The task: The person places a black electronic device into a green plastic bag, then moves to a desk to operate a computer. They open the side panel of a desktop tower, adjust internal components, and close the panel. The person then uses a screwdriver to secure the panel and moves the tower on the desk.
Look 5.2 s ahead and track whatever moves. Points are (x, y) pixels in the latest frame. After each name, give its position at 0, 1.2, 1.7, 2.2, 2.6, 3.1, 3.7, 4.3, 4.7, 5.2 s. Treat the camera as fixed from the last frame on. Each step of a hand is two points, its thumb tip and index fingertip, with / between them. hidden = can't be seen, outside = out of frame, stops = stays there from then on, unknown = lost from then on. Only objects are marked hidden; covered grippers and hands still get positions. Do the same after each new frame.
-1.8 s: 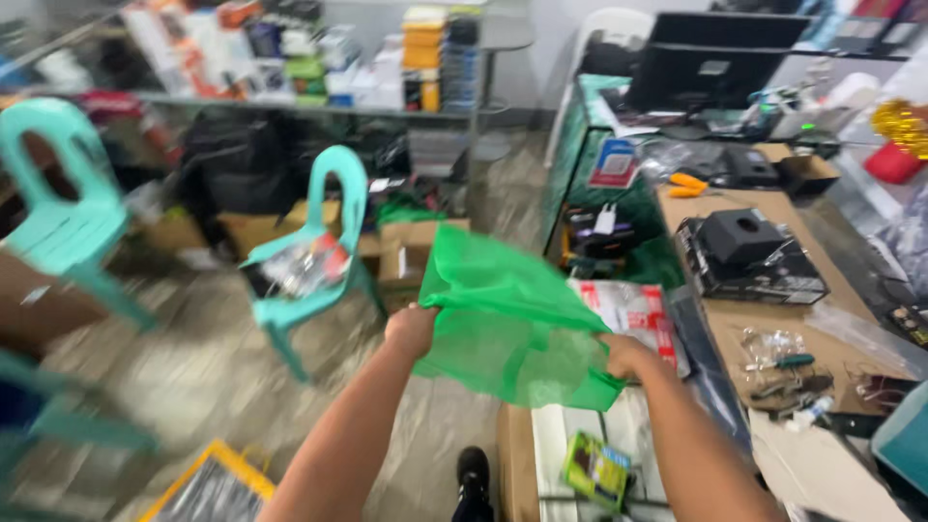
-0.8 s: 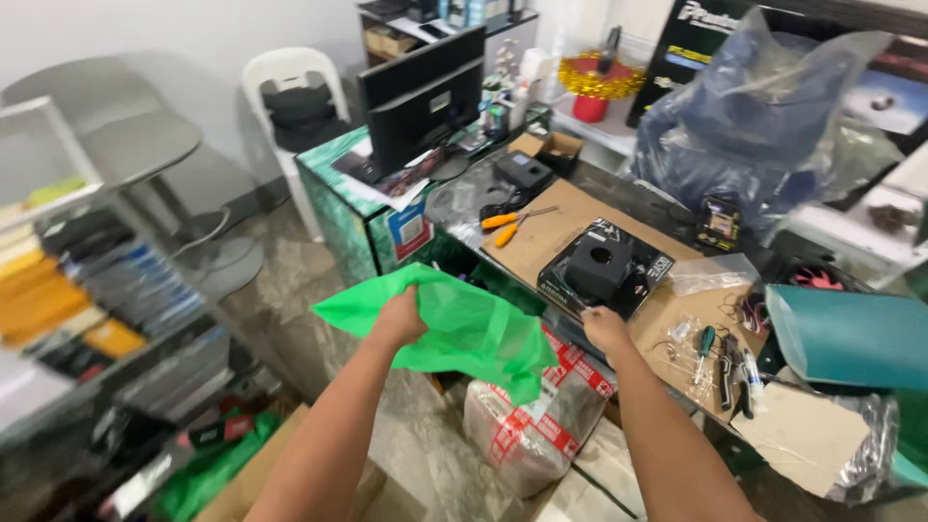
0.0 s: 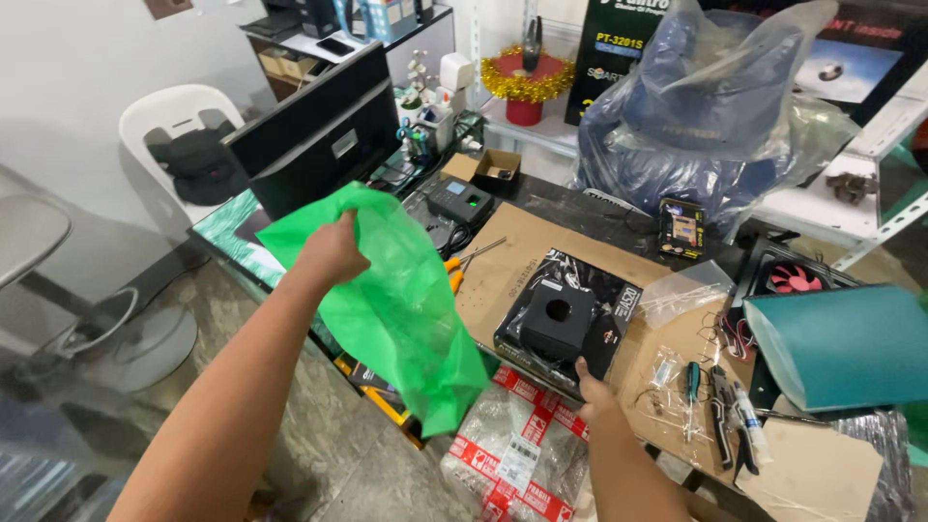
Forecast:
green plastic bag: (399, 304) (566, 268) (559, 234) (520, 239) (517, 241) (514, 265) (529, 286) (519, 227) (552, 230) (557, 255)
black motherboard box with small black box on top: (567, 318) (687, 469) (568, 373) (551, 336) (523, 326) (515, 311) (536, 322) (499, 274) (549, 263) (566, 293)
left hand: (360, 262)/(351, 209) (548, 227)/(566, 201) (514, 232)/(535, 222) (499, 272)/(527, 247) (473, 288)/(507, 273) (454, 303)/(461, 292) (431, 306)/(451, 274) (399, 168)/(409, 123) (423, 136)/(425, 87) (456, 273)/(456, 253)
right hand: (580, 351)/(575, 367) outside (672, 412)/(668, 420) (604, 371)/(610, 376) (574, 341)/(567, 349) (579, 313)/(568, 314) (589, 346)/(607, 345) (686, 191)/(697, 191) (728, 117)/(736, 109) (607, 347)/(616, 331)

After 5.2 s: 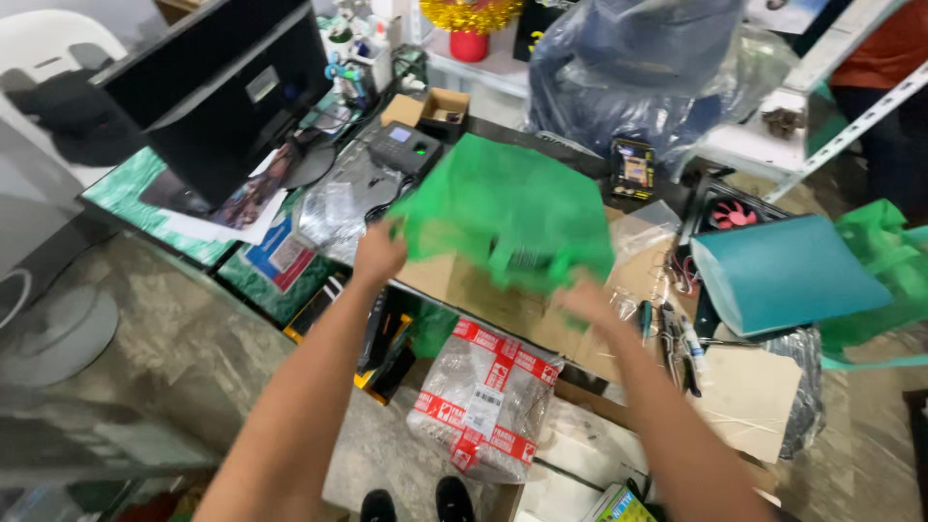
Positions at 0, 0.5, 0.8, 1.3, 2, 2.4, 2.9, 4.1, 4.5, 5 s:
green plastic bag: (508, 210) (512, 245) (510, 243) (372, 329) hidden hidden hidden hidden hidden hidden
left hand: (402, 237)/(401, 216) (437, 306)/(439, 288) (430, 303)/(430, 241) (140, 421)/(70, 387) unknown
right hand: (560, 296)/(567, 280) (514, 320)/(518, 287) (461, 274)/(470, 222) (112, 408)/(53, 384) unknown

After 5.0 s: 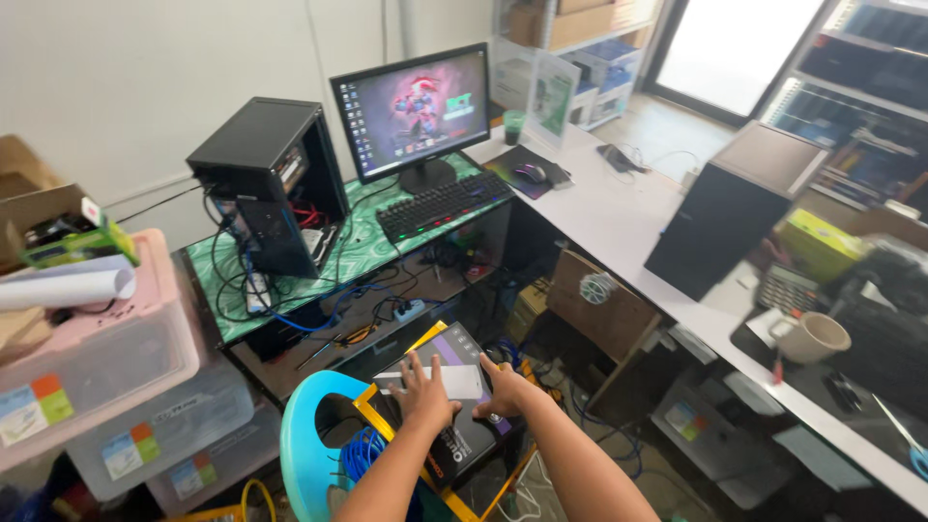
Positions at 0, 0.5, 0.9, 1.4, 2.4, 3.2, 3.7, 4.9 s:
black gaming mouse: (529, 173) (529, 173) (529, 173) (529, 173) (516, 187) (515, 185) (512, 184) (503, 183)
left hand: (459, 408)/(432, 353) (452, 382)/(429, 341) (436, 327)/(422, 284) (457, 244)/(432, 219) (415, 271)/(376, 244) (436, 263)/(393, 230) (433, 265)/(393, 229) (411, 256)/(347, 242)
right hand: (476, 418)/(485, 350) (444, 366)/(443, 315) (439, 318)/(430, 276) (454, 232)/(448, 210) (512, 202)/(512, 185) (509, 194)/(510, 180) (507, 192)/(508, 183) (499, 192)/(499, 182)

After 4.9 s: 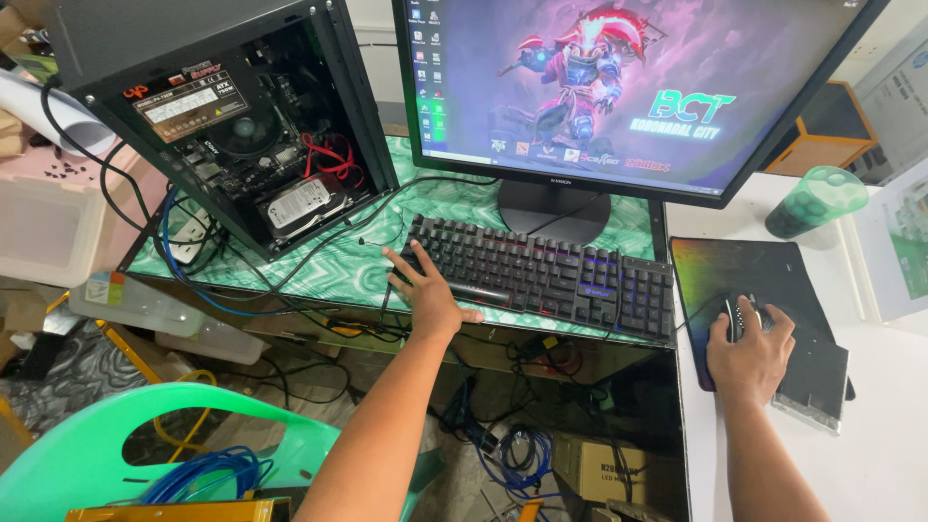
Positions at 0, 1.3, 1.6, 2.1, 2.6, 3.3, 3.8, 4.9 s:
left hand: (483, 317)/(409, 242) (480, 308)/(409, 235) (481, 306)/(410, 233) (479, 304)/(412, 235) (458, 334)/(448, 297) (520, 433)/(530, 294) (503, 339)/(543, 252) (548, 335)/(592, 232)
right hand: (721, 319)/(739, 301) (718, 307)/(734, 289) (717, 306)/(736, 286) (723, 304)/(750, 291) (573, 312)/(574, 300) (523, 362)/(539, 256) (542, 330)/(556, 232) (562, 303)/(597, 209)

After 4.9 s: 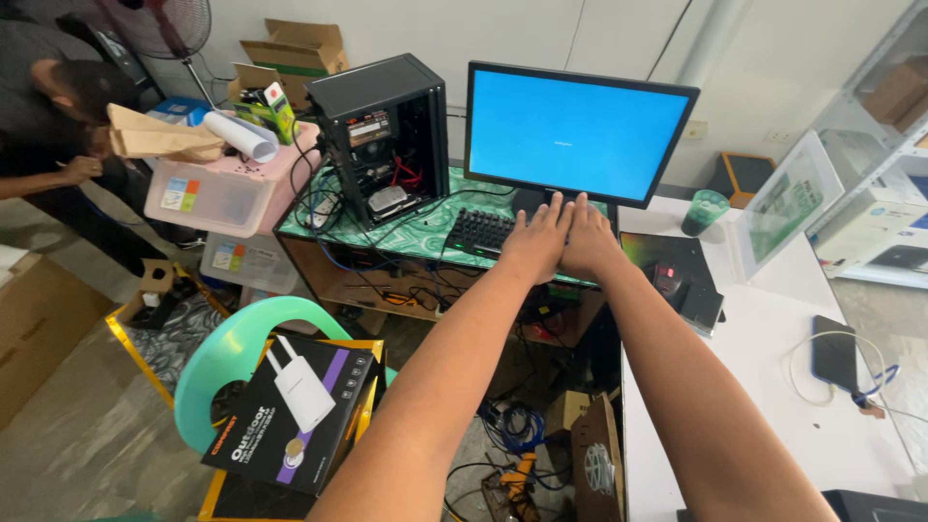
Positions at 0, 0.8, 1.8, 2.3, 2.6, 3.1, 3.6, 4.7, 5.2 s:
left hand: (546, 256)/(568, 201) (527, 260)/(557, 203) (525, 272)/(547, 213) (481, 275)/(498, 226) (450, 277)/(469, 226) (440, 272)/(453, 218) (380, 260)/(378, 213) (376, 265)/(373, 221) (383, 259)/(377, 219)
right hand: (555, 248)/(574, 199) (541, 249)/(565, 199) (537, 263)/(561, 208) (489, 269)/(506, 226) (460, 273)/(483, 225) (449, 261)/(474, 216) (390, 258)/(421, 215) (380, 262)/(404, 222) (394, 261)/(411, 225)

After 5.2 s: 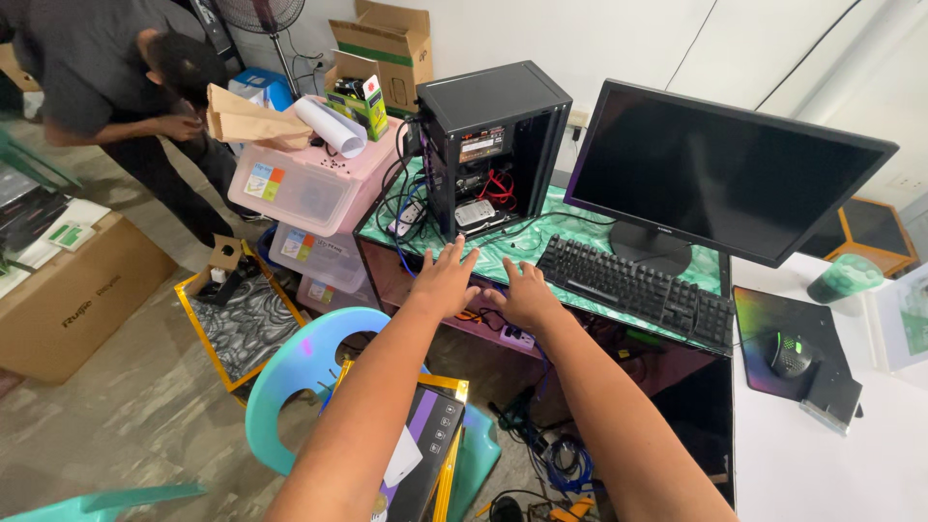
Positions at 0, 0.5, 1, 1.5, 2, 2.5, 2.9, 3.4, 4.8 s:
left hand: (475, 292)/(474, 247) (478, 284)/(477, 240) (485, 288)/(484, 245) (486, 286)/(486, 243) (480, 264)/(481, 227) (486, 287)/(486, 253) (490, 282)/(495, 254) (477, 278)/(485, 256) (473, 117)/(460, 99)
right hand: (486, 296)/(508, 256) (490, 290)/(511, 254) (500, 295)/(521, 260) (503, 298)/(521, 265) (500, 328)/(514, 301) (491, 343)/(503, 322) (508, 357)/(516, 349) (509, 340)/(514, 335) (524, 121)/(529, 102)

